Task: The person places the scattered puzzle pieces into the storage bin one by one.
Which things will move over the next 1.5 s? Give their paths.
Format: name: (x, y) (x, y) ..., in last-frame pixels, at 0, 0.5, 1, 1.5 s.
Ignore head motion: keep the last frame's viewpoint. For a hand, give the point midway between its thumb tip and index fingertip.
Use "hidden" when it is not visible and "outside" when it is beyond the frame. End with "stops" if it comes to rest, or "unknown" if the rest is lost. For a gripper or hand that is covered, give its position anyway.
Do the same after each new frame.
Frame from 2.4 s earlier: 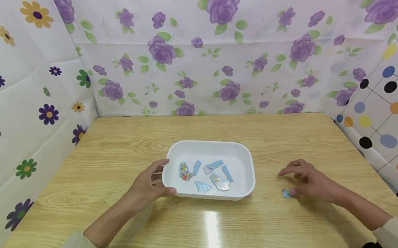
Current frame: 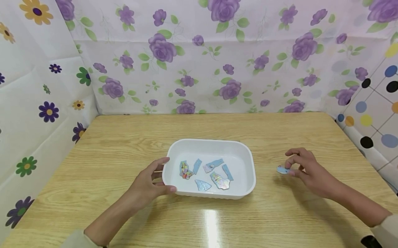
small light blue puzzle piece: (284, 170) (265, 159) (243, 166) (239, 176)
right hand: (283, 170) (265, 159) (243, 165) (239, 174)

